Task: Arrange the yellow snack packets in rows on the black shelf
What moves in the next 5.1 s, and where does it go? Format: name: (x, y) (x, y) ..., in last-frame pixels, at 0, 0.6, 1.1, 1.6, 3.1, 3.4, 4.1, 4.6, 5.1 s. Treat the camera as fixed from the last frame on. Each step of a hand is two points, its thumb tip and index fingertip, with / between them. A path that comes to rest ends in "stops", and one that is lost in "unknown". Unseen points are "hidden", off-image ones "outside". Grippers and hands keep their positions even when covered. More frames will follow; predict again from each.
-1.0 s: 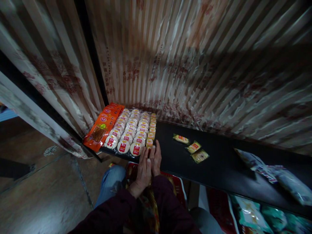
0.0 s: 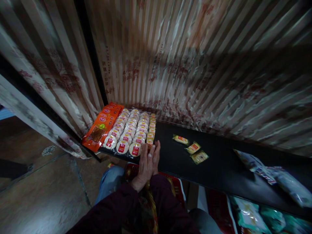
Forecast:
yellow snack packet: hidden (149, 152) (150, 149) hidden (148, 149) (148, 149) (148, 150) (147, 149) (150, 146)
left hand: (150, 156)/(151, 146) (151, 158)/(146, 144) (150, 151)/(147, 140) (151, 147)/(150, 136) (143, 154)/(141, 143) (142, 154)/(141, 143) (145, 156)/(144, 145) (144, 155)/(143, 143) (148, 149)/(147, 138)

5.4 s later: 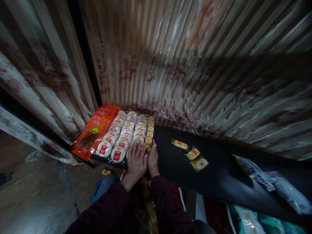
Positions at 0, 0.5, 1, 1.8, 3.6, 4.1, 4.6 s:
yellow snack packet: (148, 150) (148, 149) (146, 161) (143, 162) stops
left hand: (146, 155)/(146, 145) (147, 157)/(148, 146) (143, 161)/(144, 150) (139, 214)/(141, 214) unknown
right hand: (155, 145)/(153, 140) (157, 141)/(154, 136) (163, 155)/(159, 149) (145, 212)/(139, 206) (139, 196)/(136, 187) (142, 188)/(145, 179) (143, 194)/(142, 187)

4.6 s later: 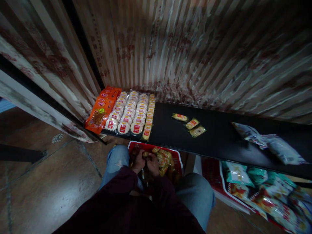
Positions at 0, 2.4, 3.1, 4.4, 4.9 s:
yellow snack packet: (145, 154) (151, 161) (153, 158) (153, 157) (152, 160)

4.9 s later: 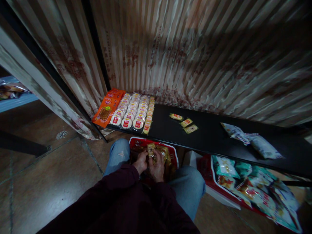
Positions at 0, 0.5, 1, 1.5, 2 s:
yellow snack packet: (151, 151) (154, 150) (158, 147) (160, 137) (162, 125)
right hand: (152, 157)/(152, 151) (153, 156)/(155, 152) (159, 155)/(159, 152) (162, 143)/(162, 142) (164, 129)/(163, 130)

